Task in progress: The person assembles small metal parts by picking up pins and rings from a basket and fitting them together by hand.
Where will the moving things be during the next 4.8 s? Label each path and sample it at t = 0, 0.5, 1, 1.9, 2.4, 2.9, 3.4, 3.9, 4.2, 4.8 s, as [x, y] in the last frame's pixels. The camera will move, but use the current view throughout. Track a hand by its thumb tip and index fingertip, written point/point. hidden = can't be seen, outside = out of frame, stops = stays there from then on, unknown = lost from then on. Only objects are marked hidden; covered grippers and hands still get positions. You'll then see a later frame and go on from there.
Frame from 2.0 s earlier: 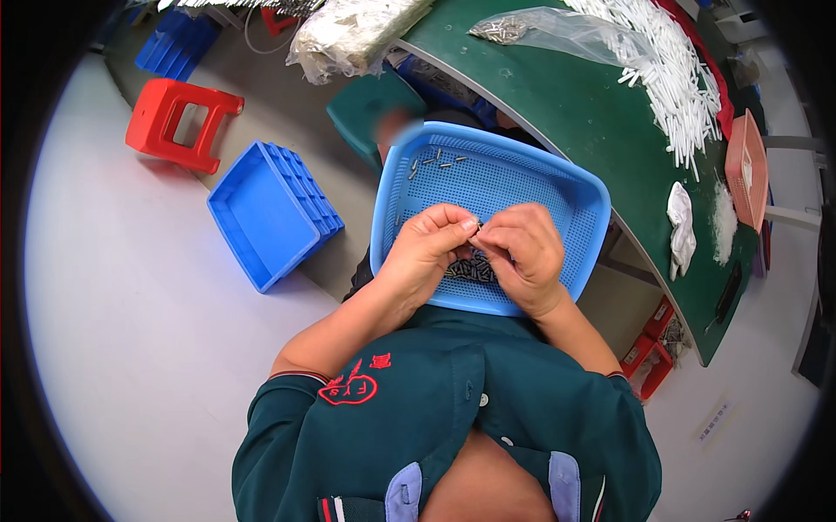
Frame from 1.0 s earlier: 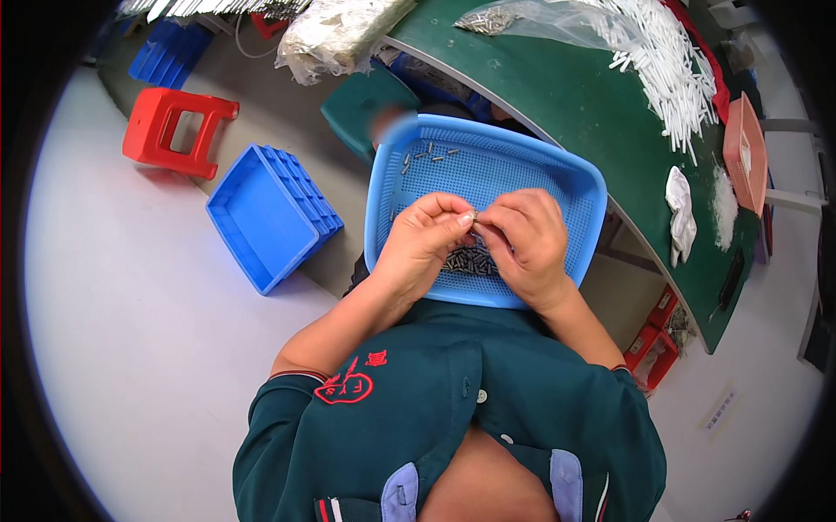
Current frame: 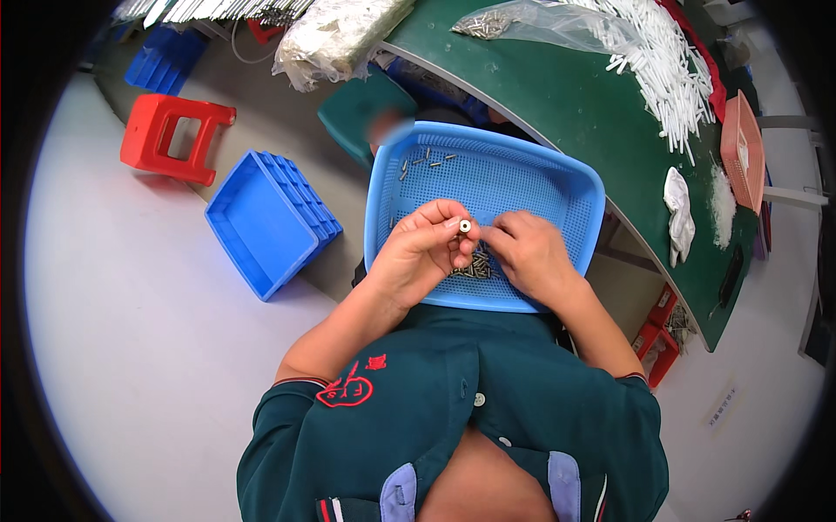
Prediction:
small metal ring: [465, 226] [466, 225] [473, 226] [472, 219] [450, 201] [462, 218] [471, 228] [469, 214] [445, 196] [443, 204]
left hand: [455, 219]/[462, 215] [458, 219]/[464, 215] [464, 219]/[470, 218] [464, 213]/[471, 214] [438, 198]/[444, 190] [451, 215]/[459, 209] [462, 223]/[469, 220] [457, 206]/[467, 207] [434, 194]/[443, 186] [431, 198]/[441, 194]
right hand: [499, 244]/[495, 238] [504, 230]/[506, 226] [498, 226]/[497, 222] [487, 228]/[488, 215] [472, 249]/[472, 239] [482, 235]/[485, 232] [486, 232]/[487, 226] [479, 224]/[482, 207] [478, 207]/[478, 196] [459, 207]/[459, 200]

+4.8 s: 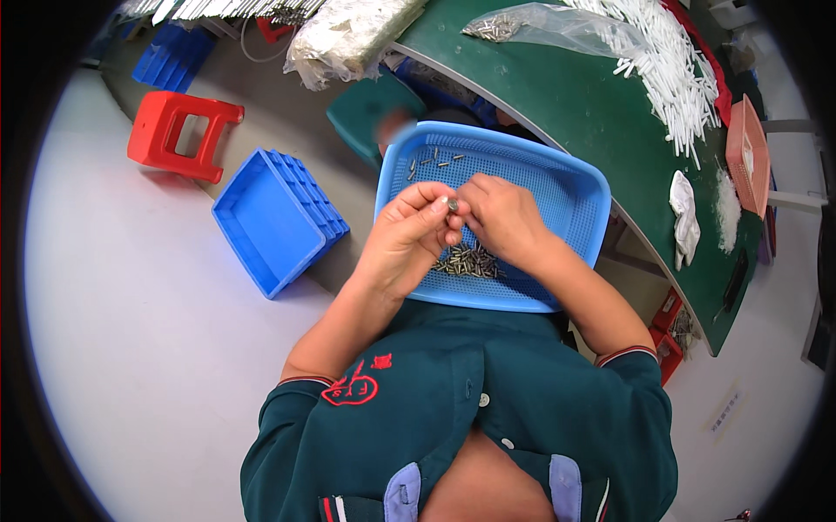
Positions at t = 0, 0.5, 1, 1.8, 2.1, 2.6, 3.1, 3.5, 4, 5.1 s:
small metal ring: [452, 205] [473, 221] [470, 224] [462, 204] [459, 205] [475, 225] stops
left hand: [440, 199]/[450, 195] [463, 216]/[469, 215] [461, 217]/[468, 216] [453, 203]/[467, 192] [447, 203]/[460, 191] [464, 221]/[471, 215] stops
right hand: [467, 209]/[468, 201] [490, 221]/[494, 215] [485, 232]/[488, 226] [489, 222]/[491, 212] [490, 246]/[484, 240] [498, 225]/[497, 222] [488, 226]/[493, 223] [483, 233]/[490, 223] [488, 229]/[493, 222] [491, 251]/[495, 250]

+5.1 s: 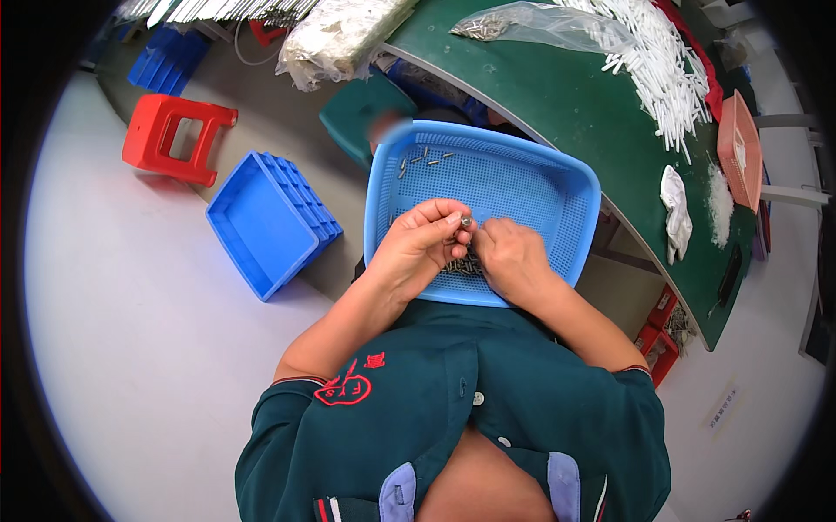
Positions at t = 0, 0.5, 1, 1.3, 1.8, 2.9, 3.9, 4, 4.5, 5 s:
small metal ring: [465, 222] [464, 218] [467, 221] [468, 223] [470, 227] [451, 204] [469, 226] [468, 221] [449, 203] [445, 202]
small metal pin: hidden [486, 213] [481, 218] [477, 220] [472, 227] hidden hidden hidden hidden hidden
right hand: [482, 248]/[487, 247] [489, 219]/[494, 215] [489, 217]/[483, 205] [489, 221]/[482, 216] [481, 227]/[482, 221] [482, 246]/[481, 243] [477, 227]/[477, 223] [476, 226]/[478, 220] [478, 219]/[480, 208] [453, 238]/[454, 233]

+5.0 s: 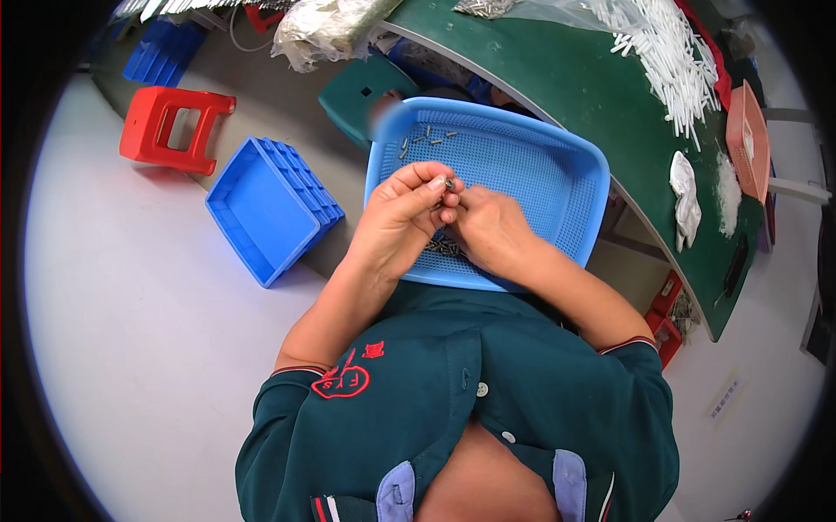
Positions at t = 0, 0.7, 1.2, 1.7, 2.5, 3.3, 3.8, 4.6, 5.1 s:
small metal ring: [449, 184] [473, 208] [471, 200] [452, 178] [459, 190] [477, 206] [476, 206] [456, 184] [458, 189]
left hand: [439, 180]/[448, 173] [463, 201]/[469, 199] [462, 192]/[469, 200] [439, 175]/[452, 171] [446, 184]/[457, 181] [470, 202]/[474, 200] [466, 199]/[472, 204] [444, 179]/[452, 174] [447, 184]/[454, 180]
right hand: [457, 221]/[459, 216] [488, 205]/[488, 200] [481, 212]/[484, 198] [480, 201]/[479, 188] [462, 236]/[465, 233] [491, 199]/[493, 200] [483, 210]/[486, 204] [483, 229]/[485, 225] [481, 227]/[480, 221]

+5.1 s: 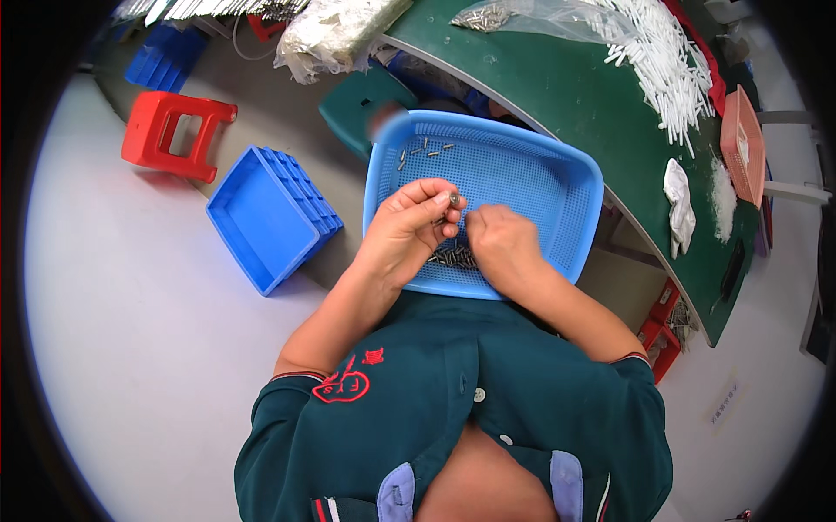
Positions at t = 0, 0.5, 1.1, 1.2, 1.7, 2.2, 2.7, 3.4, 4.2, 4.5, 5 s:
small metal ring: [455, 200] [454, 201] [454, 202] [455, 202] [466, 211] [467, 201] [442, 183] [457, 204] [470, 209] [472, 203] [459, 189]
left hand: [444, 195]/[451, 190] [445, 196]/[454, 192] [445, 197]/[451, 192] [445, 198]/[452, 193] [455, 204]/[461, 205] [458, 194]/[469, 199] [434, 181]/[444, 173] [447, 198]/[457, 194] [462, 201]/[468, 207] [464, 197]/[477, 196] [451, 190]/[454, 187]
right hand: [477, 236]/[477, 231] [484, 215]/[485, 213] [472, 213]/[479, 207] [474, 209]/[481, 204] [476, 210]/[482, 207] [475, 210]/[486, 201] [474, 210]/[475, 203] [474, 219]/[479, 216] [476, 216]/[484, 209] [482, 211]/[491, 202] [494, 252]/[492, 237]

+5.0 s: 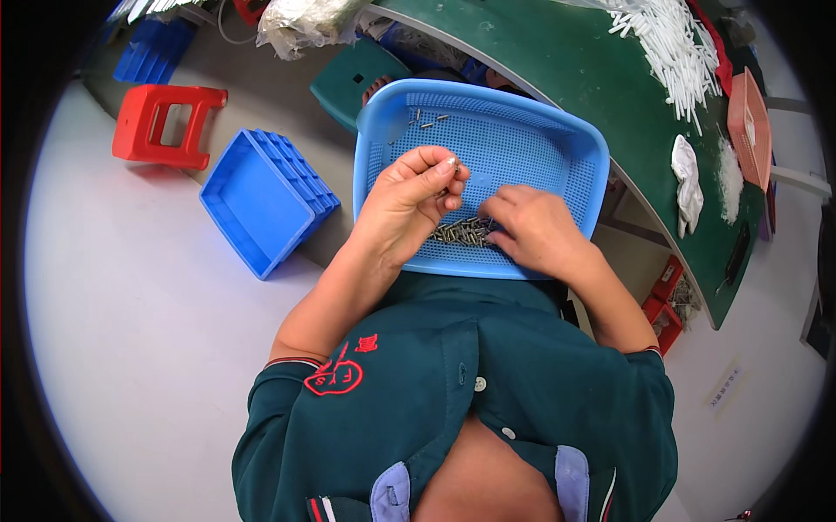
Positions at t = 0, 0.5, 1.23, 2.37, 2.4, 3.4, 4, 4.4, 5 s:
small metal ring: [457, 162] [451, 165] [471, 181] [457, 156] [455, 155] [468, 181] [468, 178] [465, 172] [462, 172]
left hand: [448, 162]/[452, 160] [440, 161]/[449, 159] [459, 175]/[468, 180] [449, 156]/[463, 149] [446, 153]/[460, 145] [457, 175]/[463, 173] [460, 169]/[466, 179] [456, 163]/[469, 163] [452, 166]/[460, 163]
right hand: [495, 227]/[493, 212] [486, 186]/[486, 178] [483, 184]/[481, 179] [487, 172]/[488, 159] [490, 171]/[491, 157] [489, 173]/[494, 173] [475, 184]/[483, 174] [479, 178]/[488, 169] [498, 199]/[499, 197]

